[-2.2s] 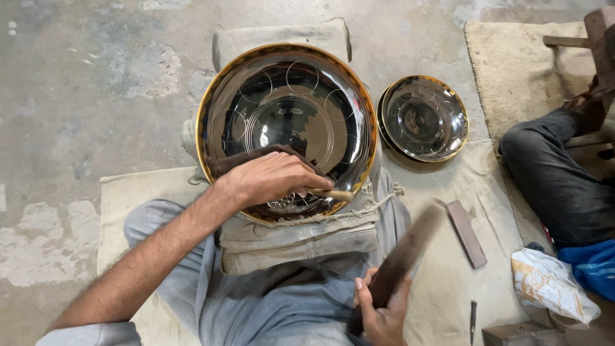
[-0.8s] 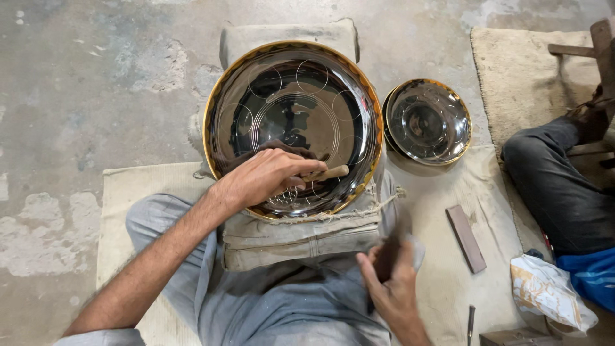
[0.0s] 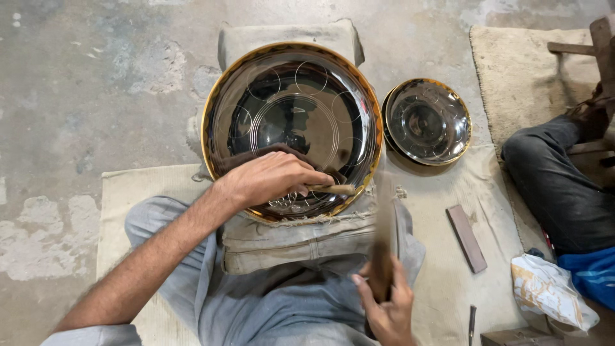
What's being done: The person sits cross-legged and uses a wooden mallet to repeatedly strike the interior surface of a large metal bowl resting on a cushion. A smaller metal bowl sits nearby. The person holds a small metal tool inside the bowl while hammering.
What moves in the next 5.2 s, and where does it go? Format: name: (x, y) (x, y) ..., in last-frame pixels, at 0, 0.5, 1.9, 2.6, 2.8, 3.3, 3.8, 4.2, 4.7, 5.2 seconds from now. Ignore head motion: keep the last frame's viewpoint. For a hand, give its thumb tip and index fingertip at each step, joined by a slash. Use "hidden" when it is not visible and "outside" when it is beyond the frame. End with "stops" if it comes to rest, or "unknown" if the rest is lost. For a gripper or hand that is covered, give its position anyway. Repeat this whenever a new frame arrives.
long wooden mallet: (381, 252) (394, 256) (386, 241) (387, 221) (387, 206) (385, 211) (378, 242) (377, 242) (374, 241) (391, 210)
small engraving chisel: (327, 189) (326, 188) (322, 188) (316, 171) (313, 170) (319, 179) (322, 183) (321, 185) (320, 184) (296, 169)
left hand: (303, 190)/(333, 178) (298, 185)/(330, 176) (291, 192)/(329, 175) (301, 188)/(317, 159) (301, 187)/(315, 156) (303, 190)/(321, 165) (290, 193)/(326, 171) (289, 194)/(325, 172) (284, 192)/(324, 172) (289, 190)/(299, 158)
right hand: (357, 280)/(378, 252) (368, 272)/(388, 250) (364, 270)/(382, 247) (374, 256)/(390, 234) (377, 248)/(394, 222) (379, 253)/(395, 221) (364, 272)/(382, 247) (363, 275)/(381, 251) (365, 277)/(379, 251) (383, 254)/(406, 206)

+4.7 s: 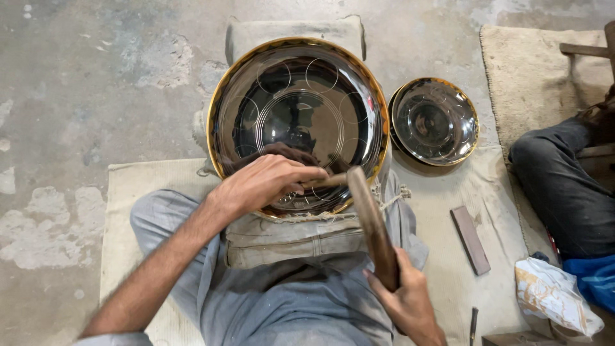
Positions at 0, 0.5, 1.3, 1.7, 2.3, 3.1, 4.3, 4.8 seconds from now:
long wooden mallet: (377, 240) (395, 209) (397, 227) (382, 213) (369, 143) (378, 152) (376, 235) (401, 220)
small engraving chisel: (324, 182) (301, 166) (314, 182) (310, 175) (289, 158) (300, 163) (314, 176) (313, 175)
left hand: (288, 189)/(328, 170) (293, 187)/(303, 155) (282, 192)/(317, 168) (290, 191)/(310, 163) (285, 181)/(289, 148) (292, 186)/(298, 151) (288, 190)/(318, 167) (295, 191)/(316, 163)
right hand: (366, 276)/(381, 251) (386, 254)/(410, 206) (371, 257)/(392, 233) (373, 250)/(388, 211) (394, 177)/(385, 130) (390, 193)/(395, 137) (369, 268)/(384, 233) (374, 250)/(397, 221)

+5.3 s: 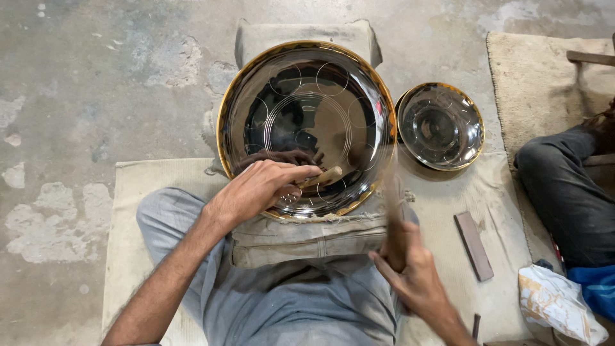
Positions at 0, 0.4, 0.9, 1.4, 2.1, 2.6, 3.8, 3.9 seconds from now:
long wooden mallet: (395, 229) (389, 210) (382, 162) (388, 140) (386, 140) (387, 140) (387, 193) (392, 192)
small engraving chisel: (318, 179) (304, 162) (294, 161) (289, 162) (281, 163) (280, 169) (307, 172) (293, 159)
left hand: (296, 194)/(318, 167) (297, 184)/(305, 152) (296, 183)/(291, 152) (290, 182)/(283, 151) (291, 181)/(274, 155) (292, 181)/(274, 157) (290, 189)/(313, 163) (297, 182)/(293, 149)
right hand: (374, 255)/(395, 226) (387, 244)/(401, 205) (401, 192)/(399, 152) (391, 151)/(369, 122) (384, 148)/(354, 123) (388, 148)/(350, 121) (403, 229)/(401, 183) (403, 223)/(403, 177)

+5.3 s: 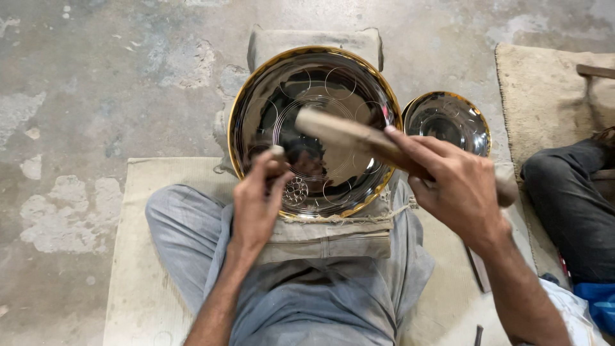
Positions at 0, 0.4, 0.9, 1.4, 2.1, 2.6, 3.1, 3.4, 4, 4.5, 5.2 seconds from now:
long wooden mallet: (399, 154) (397, 157) (394, 135) (391, 151) (359, 128) (394, 145) (393, 149) (418, 131) (418, 89) (456, 150) (423, 190)
small engraving chisel: (275, 163) (294, 155) (304, 157) (288, 160) (279, 158) (288, 155) (287, 158) (241, 150) (302, 144) (334, 160) (341, 173)
left hand: (287, 171)/(280, 146) (299, 176)/(293, 144) (302, 178)/(301, 144) (297, 175)/(281, 144) (295, 172)/(277, 151) (298, 174)/(287, 144) (295, 176)/(285, 150) (261, 166)/(245, 146) (305, 170)/(299, 130) (321, 178)/(334, 152) (324, 184)/(349, 164)
right hand: (409, 171)/(391, 130) (410, 184)/(398, 134) (406, 171)/(408, 120) (392, 158)/(373, 133) (381, 148)/(358, 106) (400, 156)/(373, 124) (396, 152)/(366, 130) (405, 157)/(424, 142) (393, 115)/(414, 95) (399, 193)/(408, 182) (405, 211)/(423, 180)

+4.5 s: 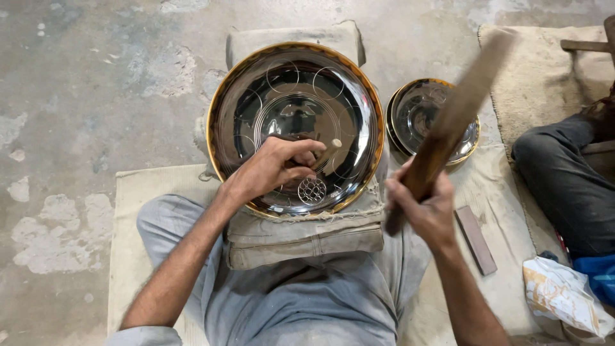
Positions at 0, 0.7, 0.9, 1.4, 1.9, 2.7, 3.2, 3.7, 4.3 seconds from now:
long wooden mallet: (444, 136) (416, 179) (408, 182) (393, 162) (389, 146) (397, 190) (404, 210) (404, 248) (400, 229)
small engraving chisel: (324, 157) (333, 169) (335, 172) (324, 162) (306, 152) (329, 163) (334, 174) (338, 190) (331, 176)
left hand: (313, 175)/(324, 148) (316, 181)/(339, 160) (311, 182)/(339, 161) (310, 177)/(323, 146) (306, 172)/(303, 143) (317, 182)/(330, 150) (317, 185)/(339, 164) (317, 183)/(345, 177) (307, 184)/(333, 166)
right hand: (391, 184)/(399, 173) (400, 202)/(415, 168) (399, 201)/(418, 166) (403, 191)/(402, 150) (399, 164)/(382, 128) (395, 227)/(407, 194) (389, 244)/(411, 215) (373, 266)/(393, 250) (379, 254)/(398, 239)

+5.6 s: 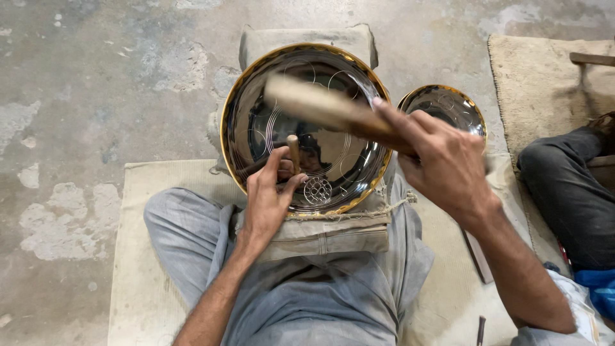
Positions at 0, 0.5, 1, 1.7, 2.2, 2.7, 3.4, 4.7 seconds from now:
long wooden mallet: (373, 123) (390, 149) (421, 170) (425, 191) (394, 232) (392, 241) (404, 170) (364, 119)
small engraving chisel: (294, 156) (320, 158) (330, 163) (336, 171) (338, 183) (334, 188) (326, 168) (290, 160)
left hand: (306, 176)/(291, 150) (315, 181)/(318, 150) (317, 183)/(329, 153) (319, 187)/(336, 161) (312, 190)/(341, 174) (305, 190)/(340, 175) (314, 187)/(325, 155) (304, 179)/(287, 154)
right hand: (400, 146)/(385, 103) (412, 184)/(409, 134) (414, 205)/(433, 156) (408, 224)/(429, 182) (391, 266)/(407, 225) (380, 269)/(399, 241) (406, 205)/(420, 157) (394, 151)/(383, 96)

